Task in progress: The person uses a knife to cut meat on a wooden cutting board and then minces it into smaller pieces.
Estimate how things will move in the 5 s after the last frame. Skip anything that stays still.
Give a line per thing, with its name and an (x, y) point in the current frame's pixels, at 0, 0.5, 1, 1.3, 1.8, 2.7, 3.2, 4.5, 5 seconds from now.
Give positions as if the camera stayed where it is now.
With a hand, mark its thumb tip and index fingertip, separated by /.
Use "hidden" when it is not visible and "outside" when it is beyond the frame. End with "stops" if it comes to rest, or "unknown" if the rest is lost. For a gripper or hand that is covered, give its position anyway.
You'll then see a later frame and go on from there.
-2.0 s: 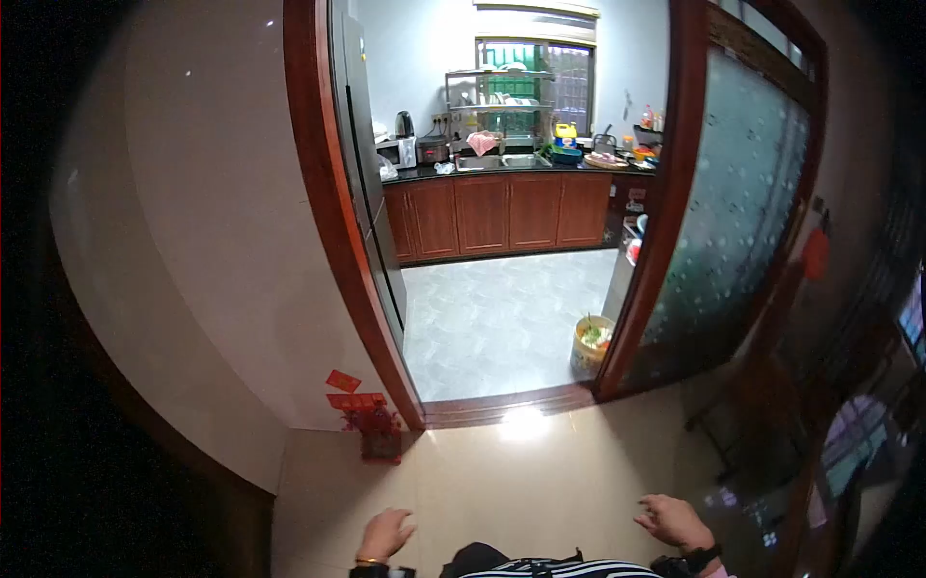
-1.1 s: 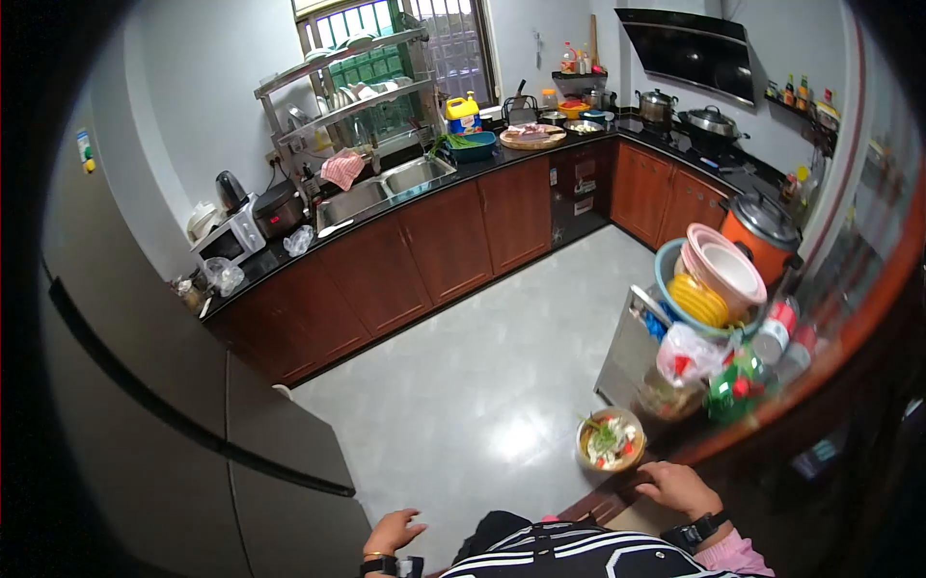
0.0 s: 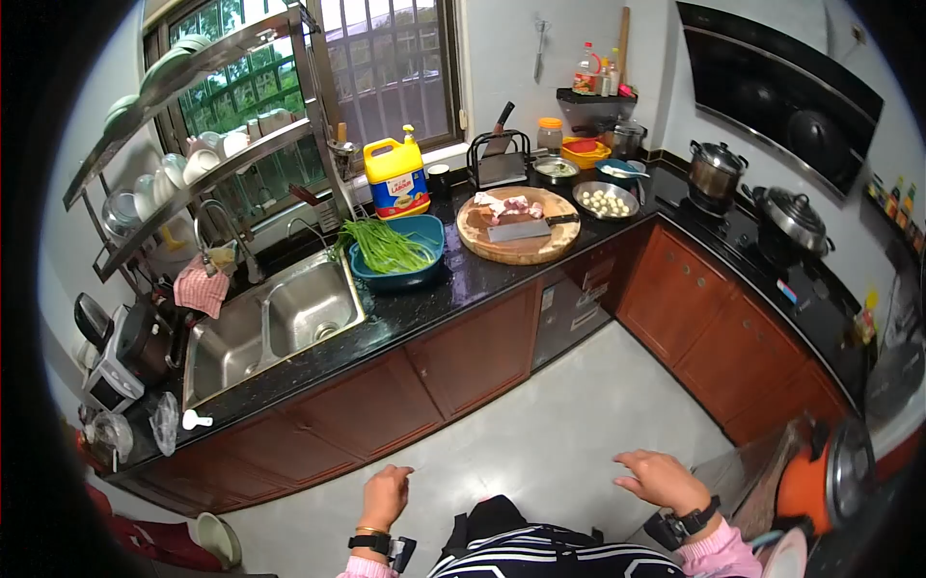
steel cleaver with black handle: (525, 228) (525, 228) (524, 229) (556, 221) (538, 205) (522, 212) (531, 223) (534, 221) (520, 230)
small piece of lean pink pork: (512, 210) (512, 210) (529, 204) (524, 216) (516, 240) stops
left hand: (405, 482)/(412, 473) (470, 276)/(476, 264) (545, 201)/(542, 195) (529, 211)/(525, 203) (530, 237)/(515, 228) (527, 240)/(524, 227) stops
right hand: (617, 481)/(618, 461) (588, 257)/(586, 245) (567, 218)/(553, 212) (587, 214)/(579, 211) (574, 204)/(566, 198) (556, 207)/(542, 201) (563, 214)/(558, 214) (563, 209)/(559, 209) (549, 216)/(542, 218)

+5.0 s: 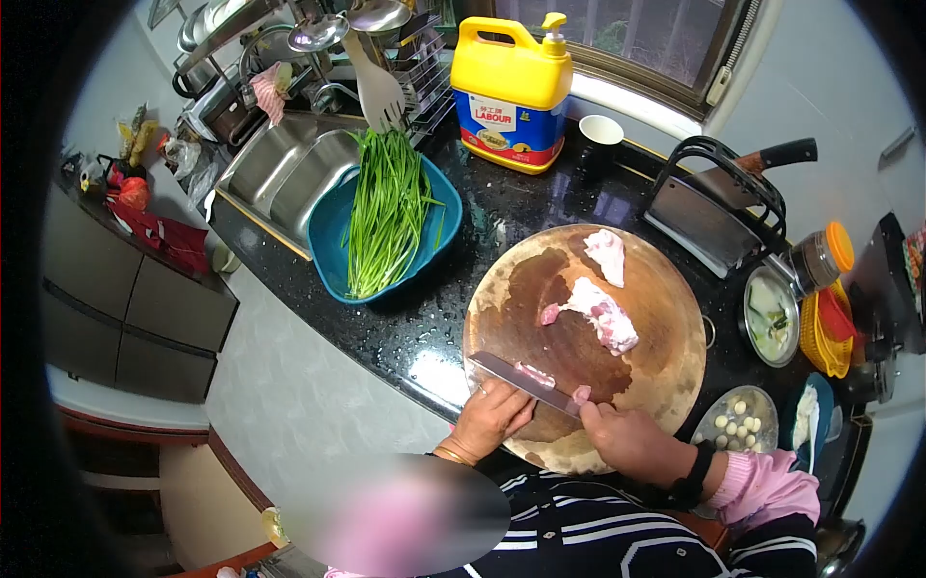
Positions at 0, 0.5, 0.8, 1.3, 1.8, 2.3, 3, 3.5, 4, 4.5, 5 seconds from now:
steel cleaver with black handle: (530, 386) (493, 315) (540, 292) (537, 387) (512, 352) (564, 423) (494, 377) (511, 362) (557, 313) (489, 365) (513, 343)
small piece of lean pink pork: (531, 379) (525, 376) (535, 378) (538, 380) (536, 396) (537, 390) (532, 381) (536, 397) (533, 398) (526, 396) (536, 399)
left hand: (526, 404)/(534, 386) (528, 404)/(532, 386) (529, 405)/(534, 387) (531, 411)/(537, 397) (542, 426)/(541, 406) (528, 426)/(538, 409) (528, 420)/(531, 403) (531, 421)/(536, 404) (524, 429)/(525, 417) (522, 435)/(522, 424) (534, 429)/(541, 412)
right hand: (597, 425)/(591, 408) (541, 357)/(549, 349) (581, 354)/(588, 346) (592, 430)/(592, 421) (573, 397)/(576, 384) (631, 459)/(631, 452) (564, 418)/(559, 409) (571, 404)/(577, 394) (599, 377)/(606, 362) (552, 411)/(553, 399) (554, 387)/(562, 376)

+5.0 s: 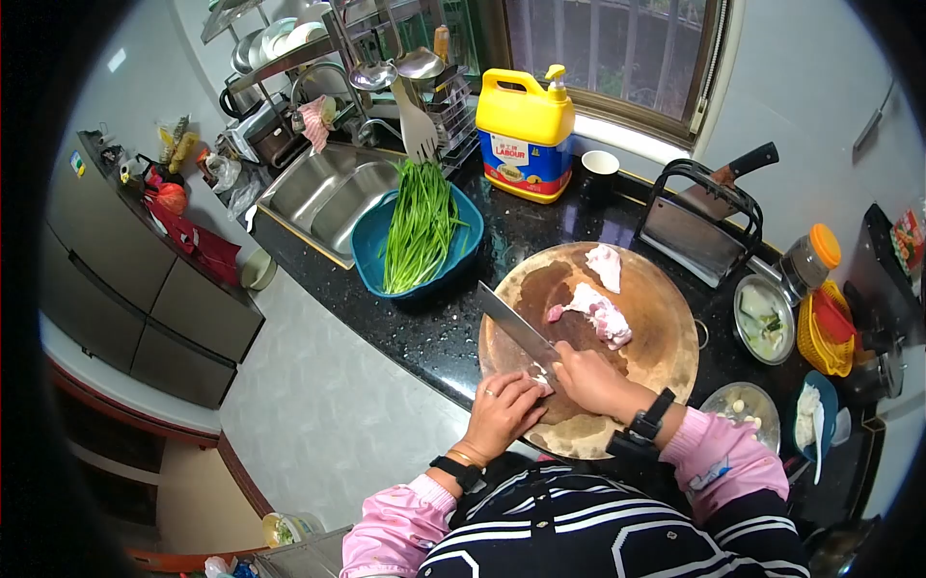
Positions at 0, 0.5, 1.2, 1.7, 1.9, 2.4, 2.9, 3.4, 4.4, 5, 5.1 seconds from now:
steel cleaver with black handle: (521, 329) (559, 400) (528, 383) (509, 323) (520, 337) (533, 345) (558, 400) (518, 374) (542, 385) stops
left hand: (538, 409)/(544, 388) (525, 411)/(539, 392) (529, 410)/(534, 396) (534, 407)/(543, 390) (529, 401)/(536, 384) (534, 403)/(537, 388) (523, 410)/(537, 391) stops
right hand: (556, 368)/(563, 361) (621, 431)/(619, 424) (586, 423)/(587, 416) (550, 362)/(555, 349) (569, 378)/(574, 366) (590, 385)/(595, 377) (617, 432)/(614, 426) (572, 413)/(572, 404) (608, 413)/(599, 398) (610, 420)/(605, 409) (610, 416)/(593, 389)

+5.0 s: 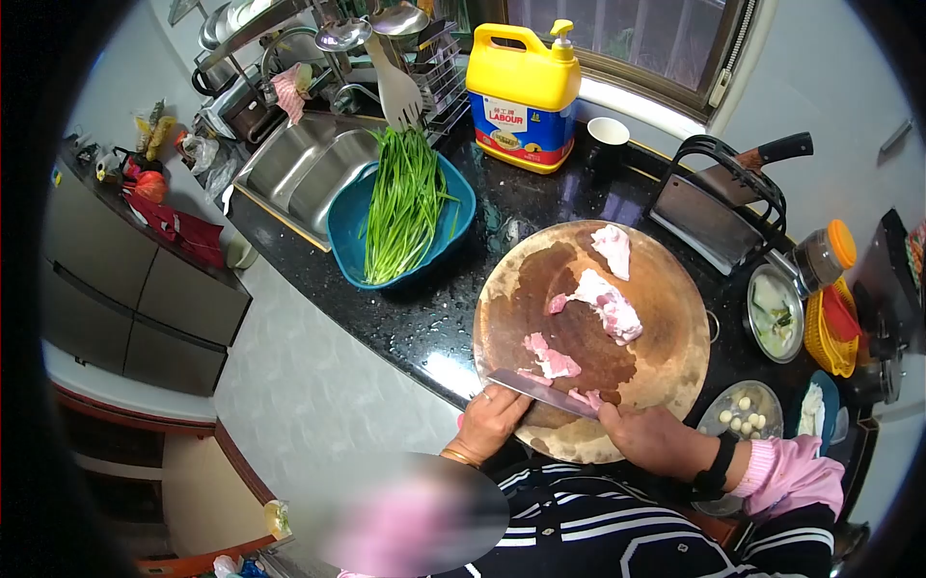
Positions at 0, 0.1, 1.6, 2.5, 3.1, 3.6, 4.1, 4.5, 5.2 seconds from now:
steel cleaver with black handle: (547, 394) (547, 393) (474, 352) (534, 390) (533, 368) (535, 388) (534, 396) (533, 393) (483, 328)
small piece of lean pink pork: (547, 368) (546, 367) (534, 353) (552, 375) (541, 366) (548, 374) (547, 371) (546, 368) (523, 370)
right hand: (618, 429)/(613, 417) (618, 426)/(600, 395) (529, 386)/(532, 370) (598, 435)/(600, 430) (594, 419)/(594, 412) (598, 431)/(598, 425) (597, 439)/(598, 434) (598, 435)/(599, 432) (541, 381)/(539, 361)

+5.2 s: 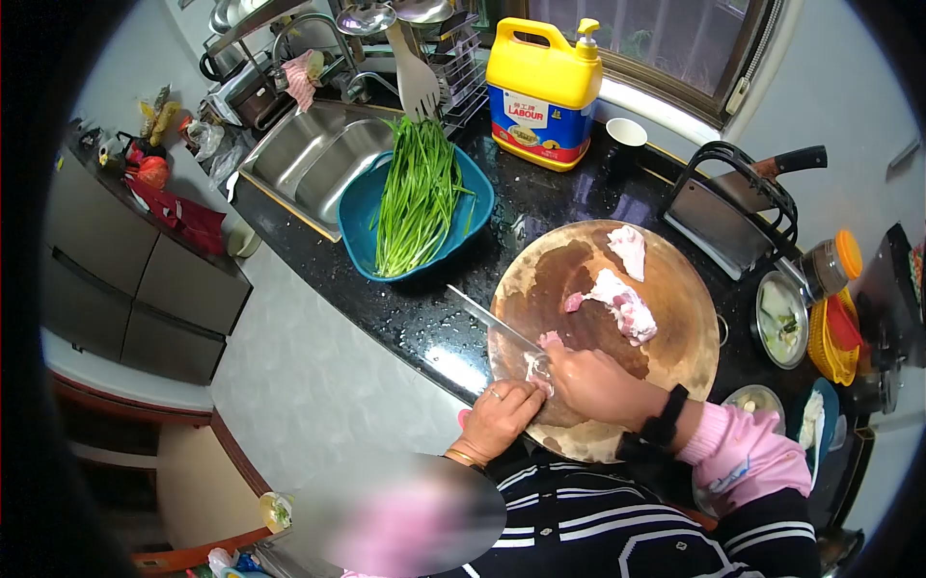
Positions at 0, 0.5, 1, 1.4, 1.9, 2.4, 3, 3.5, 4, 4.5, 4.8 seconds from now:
steel cleaver with black handle: (501, 325) (543, 390) (532, 324) (560, 339) (652, 330) (658, 358) (664, 364) (662, 370) (621, 373) (620, 362) (628, 366)
small piece of lean pink pork: (541, 368) (564, 371) (558, 387) (563, 401) (567, 376) (573, 375) (585, 380) (581, 374) (567, 376) (563, 387) (550, 373)
left hand: (535, 407)/(543, 393) (530, 409)/(542, 392) (539, 408)/(536, 389) (521, 351)/(549, 346) (544, 357)/(555, 337) (554, 354)/(570, 344) (590, 392)/(595, 379) (560, 364)/(570, 347) (538, 396)/(553, 368) (561, 425)/(578, 370) (561, 380)/(555, 350)
right hand: (557, 380)/(556, 360) (603, 431)/(605, 425) (573, 368)/(579, 358) (592, 384)/(583, 384) (665, 392)/(663, 389) (676, 418)/(684, 417) (679, 425)/(687, 424) (678, 429)/(686, 428) (653, 428)/(659, 424) (646, 412)/(654, 406) (654, 416)/(663, 410)

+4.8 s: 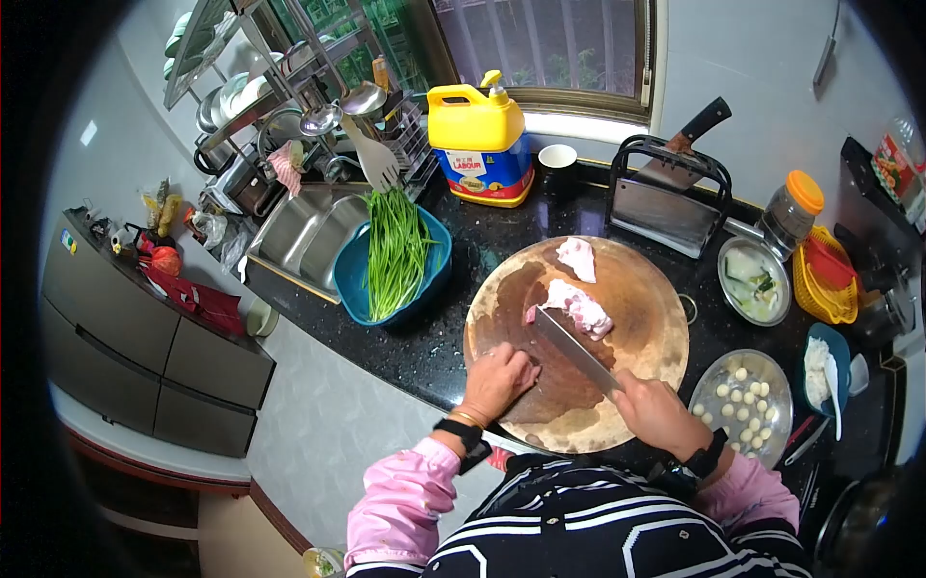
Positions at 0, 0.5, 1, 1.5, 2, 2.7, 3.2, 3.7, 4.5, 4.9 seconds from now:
steel cleaver with black handle: (579, 354) (550, 368) (560, 362) (568, 360) (569, 366) (542, 382) (555, 361) (547, 363) (528, 364) (540, 378)
small piece of lean pink pork: (521, 377) (521, 378) (518, 378) (508, 375) (514, 379) (515, 378) (504, 369) (514, 372) stops
left hand: (536, 383)/(524, 357) (525, 397)/(519, 382) (525, 392)/(518, 369) (481, 359)/(493, 354) (503, 376)/(497, 367) (528, 386)/(522, 372) (498, 374)/(489, 361) (523, 384)/(509, 365) (525, 388)/(518, 371) (522, 387)/(522, 368)
right hand: (615, 395)/(625, 389) (593, 406)/(601, 402) (602, 400)/(609, 394) (611, 400)/(618, 394) (611, 405)/(619, 398) (599, 416)/(599, 409) (603, 396)/(610, 391) (600, 397)/(608, 392) (587, 392)/(586, 384) (606, 405)/(599, 392)

